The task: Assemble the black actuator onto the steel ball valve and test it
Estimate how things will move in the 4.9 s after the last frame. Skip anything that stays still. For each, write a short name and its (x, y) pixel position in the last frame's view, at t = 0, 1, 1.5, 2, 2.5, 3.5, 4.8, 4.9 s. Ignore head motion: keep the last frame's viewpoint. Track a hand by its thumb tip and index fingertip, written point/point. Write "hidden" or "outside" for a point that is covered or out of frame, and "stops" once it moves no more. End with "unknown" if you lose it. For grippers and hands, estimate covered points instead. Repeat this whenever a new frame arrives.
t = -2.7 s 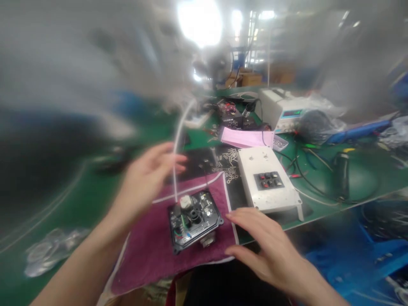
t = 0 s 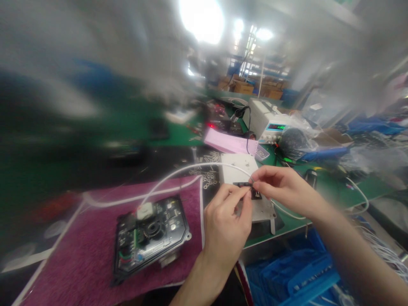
left hand: (248, 195)/(253, 190) (244, 203)/(244, 189) (243, 203)/(244, 189) (243, 203)/(244, 188) (242, 204)/(249, 187) (242, 204)/(248, 189) (243, 205)/(255, 188) (243, 205)/(255, 188)
right hand: (252, 186)/(250, 185) (246, 181)/(246, 180) (246, 182)/(246, 181) (245, 182)/(243, 181) (252, 178)/(247, 178) (253, 182)/(249, 181) (258, 180)/(255, 179) (259, 180)/(256, 179)

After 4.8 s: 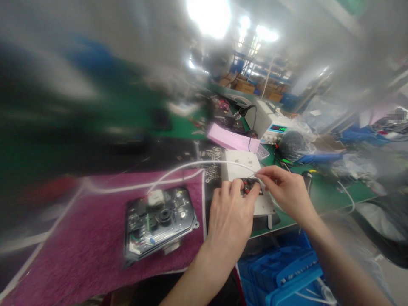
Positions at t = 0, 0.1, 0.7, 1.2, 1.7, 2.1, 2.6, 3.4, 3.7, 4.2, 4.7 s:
black actuator with steel ball valve: (161, 223) (161, 223) (161, 223) (161, 223) (158, 209) (159, 209) (163, 222) stops
white actuator cable: (204, 162) (205, 163) (204, 164) (211, 169) (211, 169) (211, 169) (211, 169) (211, 169) (211, 169) (211, 169) (215, 161)
left hand: (245, 200)/(258, 184) (246, 199)/(258, 184) (248, 198)/(258, 182) (146, 279)/(63, 246) (160, 225)/(145, 189) (163, 229)/(147, 187) (162, 254)/(154, 193) (162, 252)/(161, 196) (163, 252)/(160, 196) (160, 256)/(157, 193) (165, 250)/(160, 194)
right hand: (261, 177)/(258, 176) (262, 177)/(259, 176) (261, 179)/(259, 178) (225, 253)/(223, 229) (156, 257)/(172, 221) (155, 258)/(174, 224) (161, 258)/(175, 225) (160, 259)/(177, 226) (160, 260)/(179, 223) (201, 269)/(199, 238) (254, 165)/(252, 162)

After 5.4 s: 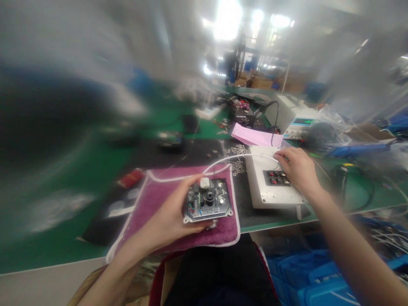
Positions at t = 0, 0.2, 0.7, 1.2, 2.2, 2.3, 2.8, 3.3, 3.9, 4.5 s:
black actuator with steel ball valve: (208, 201) (208, 201) (208, 202) (210, 197) (210, 194) (213, 194) (227, 194) (237, 193) (209, 193) (199, 194)
left hand: (212, 223)/(203, 177) (212, 224)/(205, 178) (212, 225)/(205, 179) (212, 222)/(205, 176) (212, 215)/(200, 166) (214, 214)/(200, 164) (228, 226)/(206, 158) (212, 214)/(202, 176) (209, 210)/(196, 191) (195, 208)/(185, 189)

